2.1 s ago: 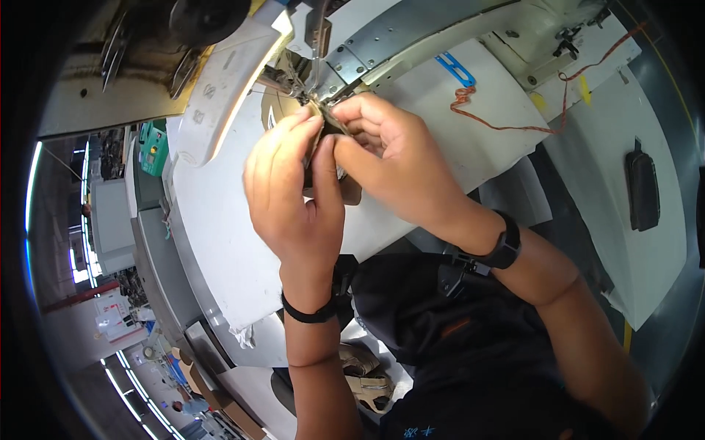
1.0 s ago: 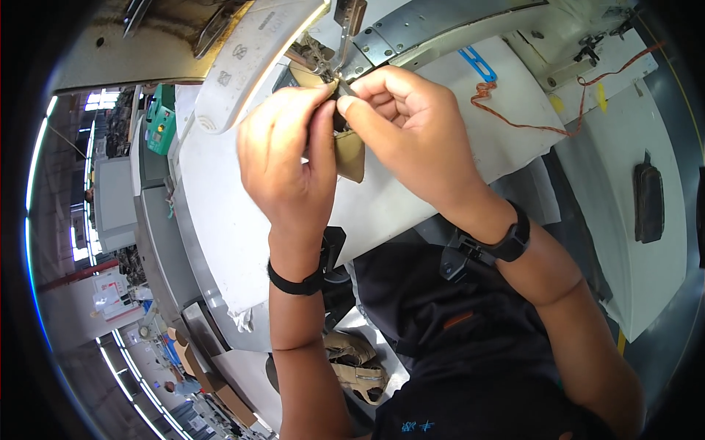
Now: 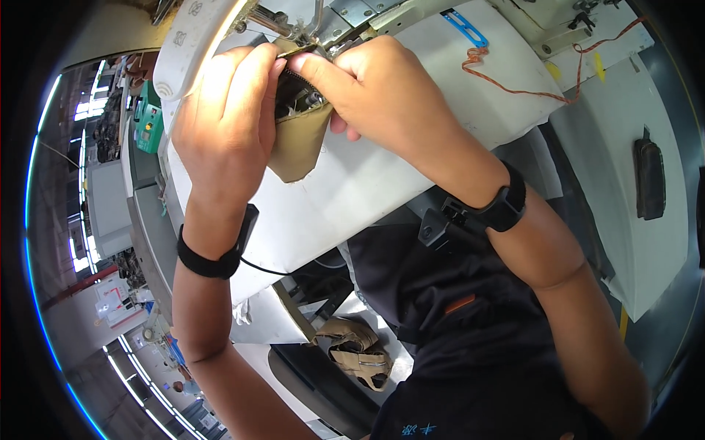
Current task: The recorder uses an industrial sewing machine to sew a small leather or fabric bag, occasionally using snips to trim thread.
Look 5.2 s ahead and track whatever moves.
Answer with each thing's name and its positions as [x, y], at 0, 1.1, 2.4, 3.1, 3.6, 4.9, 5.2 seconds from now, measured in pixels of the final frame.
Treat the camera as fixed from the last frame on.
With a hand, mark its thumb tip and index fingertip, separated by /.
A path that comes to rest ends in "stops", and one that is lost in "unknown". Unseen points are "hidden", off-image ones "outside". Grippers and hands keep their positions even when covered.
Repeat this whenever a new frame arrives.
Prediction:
tan fabric pouch: [297, 121] [302, 132] [312, 137] [337, 137] [310, 134] [314, 99] [315, 98]
left hand: [281, 65]/[278, 48] [293, 78]/[305, 60] [287, 89]/[300, 66] [315, 77]/[310, 60] [288, 86]/[279, 77] [324, 109]/[318, 64] [319, 93]/[313, 60]
right hand: [298, 69]/[335, 110] [325, 81]/[322, 78] [332, 86]/[348, 96] [334, 90]/[346, 90] [349, 101]/[354, 110] [372, 116]/[333, 76] [361, 106]/[325, 69]

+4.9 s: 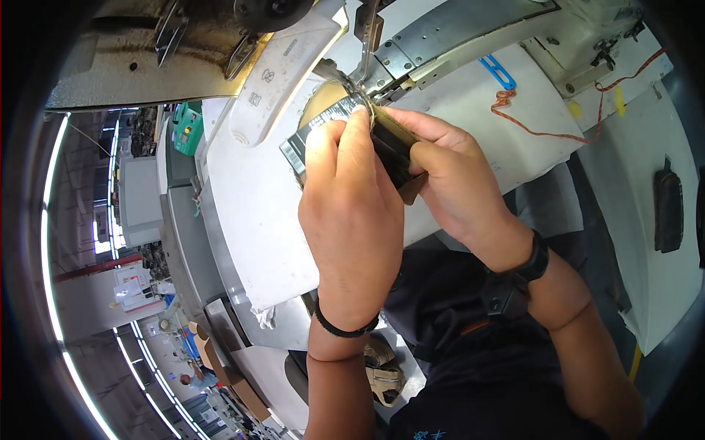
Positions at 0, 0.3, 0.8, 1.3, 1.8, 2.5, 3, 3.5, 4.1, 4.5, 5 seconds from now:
tan fabric pouch: [358, 137] [359, 136] [360, 133] [358, 139] [359, 138] [359, 168] [367, 183] [390, 196] [358, 176] [331, 183] [352, 179]
left hand: [367, 149]/[363, 109] [363, 134]/[359, 103] [372, 149]/[371, 121] [360, 124]/[359, 104] [346, 138]/[341, 110] [333, 125]/[347, 103] [345, 118]/[344, 102] [360, 124]/[359, 114] [310, 167]/[303, 145] [298, 196]/[291, 170] [327, 207]/[325, 179]
right hand: [408, 155]/[375, 114] [399, 146]/[368, 108] [399, 143]/[385, 118] [378, 125]/[370, 110] [366, 126]/[383, 111] [368, 119]/[369, 117] [370, 112]/[373, 117] [372, 104]/[376, 118] [367, 126]/[362, 122] [374, 125]/[380, 130] [377, 128]/[374, 140]

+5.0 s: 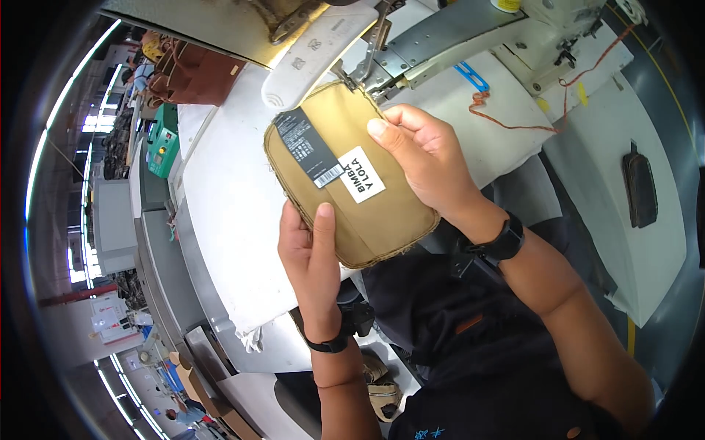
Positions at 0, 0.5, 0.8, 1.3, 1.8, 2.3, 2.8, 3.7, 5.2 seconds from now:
tan fabric pouch: [347, 176] [359, 163] [352, 163] [328, 140] [341, 132] [335, 136] [324, 139] [331, 141] [277, 234]
blue thread snips: [470, 76] [470, 76] [470, 76] [470, 76] [467, 76] [459, 66] [460, 104] [489, 114] [430, 130]
left hand: [322, 207]/[317, 181] [326, 204]/[321, 180] [314, 189]/[314, 165] [290, 150]/[297, 133] [298, 143]/[324, 125] [312, 149]/[334, 146] [305, 155]/[324, 144] [306, 163]/[326, 158] [270, 256]/[280, 245]
right hand: [372, 124]/[368, 138] [369, 123]/[356, 132] [378, 132]/[360, 137] [371, 116]/[369, 131] [465, 77]/[461, 62] [465, 71]/[456, 60] [447, 109]/[450, 94] [480, 119]/[476, 103] [416, 140]/[424, 128]

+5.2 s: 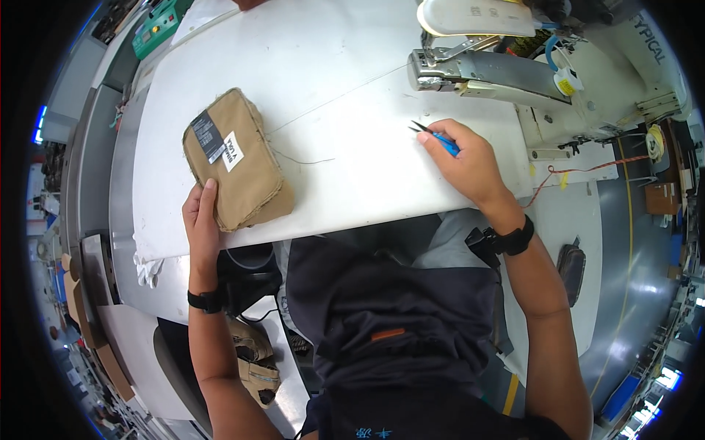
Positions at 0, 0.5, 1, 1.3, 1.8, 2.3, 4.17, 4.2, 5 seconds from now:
tan fabric pouch: [237, 159] [241, 169] [238, 165] [238, 159] [247, 130] stops
blue thread snips: [439, 139] [318, 154] [386, 188] [454, 165] [461, 250] [484, 132] [478, 132] [478, 132] [490, 142]
thin sewing thread: [342, 95] [342, 95] hidden hidden hidden hidden [401, 151] [402, 163] [393, 164]
left hand: [208, 183]/[222, 177] [213, 184]/[229, 185] [207, 185]/[223, 181] [205, 178]/[223, 181] [208, 114]/[200, 105] [392, 45]/[354, 15] [404, 166]/[399, 168] [405, 189]/[401, 190] [397, 196]/[395, 199]
right hand: [420, 140]/[429, 134] [302, 163]/[313, 160] [363, 199]/[368, 189] [431, 170]/[443, 157] [436, 256]/[436, 226] [478, 127]/[479, 122] [485, 131]/[485, 129] [484, 131]/[484, 129] [592, 13]/[527, 10]

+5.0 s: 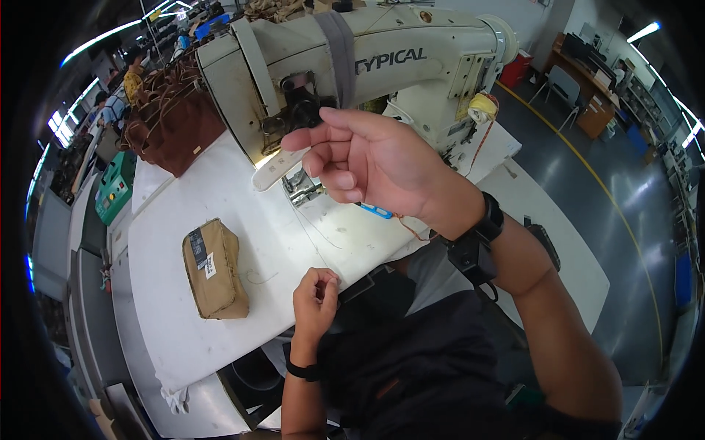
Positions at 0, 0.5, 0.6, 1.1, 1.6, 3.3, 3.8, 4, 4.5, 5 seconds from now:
blue thread snips: [376, 210] [376, 210] [376, 210] [376, 210] [376, 210] [372, 231] [352, 295] [348, 289] [348, 281] [348, 243]
thin sewing thread: [323, 258] [325, 258] [325, 258] [326, 259] [345, 280] [327, 289] [330, 276] [331, 275] [322, 275] [328, 259]
left hand: [332, 279]/[332, 282] [335, 279]/[333, 281] [335, 279]/[333, 280] [335, 279]/[333, 281] [354, 300]/[353, 299] [323, 294]/[322, 289] [327, 282]/[326, 277] [328, 283]/[326, 278] [321, 283]/[319, 276] [325, 266]/[322, 258]
right hand: [330, 104]/[292, 147] [319, 103]/[307, 136] [316, 105]/[303, 136] [335, 117]/[320, 159] [336, 256]/[319, 246] [382, 228]/[369, 223] [346, 274]/[344, 307] [344, 268]/[345, 298] [343, 264]/[337, 288] [331, 253]/[334, 261]

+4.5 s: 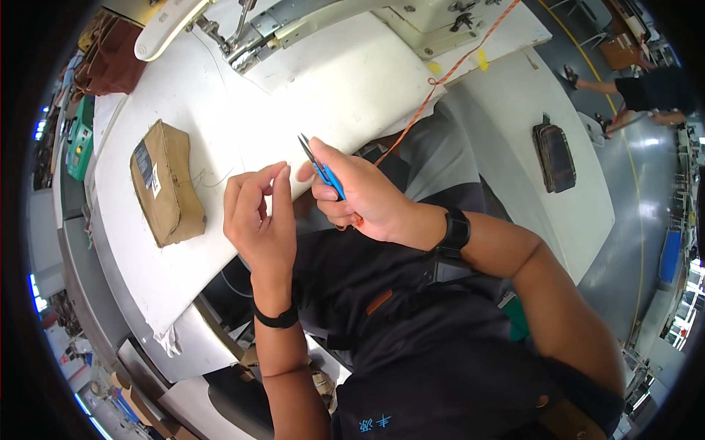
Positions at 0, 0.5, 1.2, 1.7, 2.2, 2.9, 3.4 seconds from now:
blue thread snips: [323, 169] [318, 115] [350, 63] [352, 63] hidden hidden [276, 71]
thin sewing thread: [286, 163] [292, 139] [231, 44] [234, 41] [236, 40] [238, 43] [244, 39]
left hand: [286, 175]/[282, 165] [289, 150]/[282, 140] [226, 50]/[231, 45] [228, 48]/[232, 44] [232, 47]/[234, 41] [225, 53]/[225, 42] [207, 71]/[210, 51]
right hand: [316, 145]/[309, 179] [295, 131]/[302, 142] [351, 78]/[352, 56] [353, 77]/[353, 56] unknown

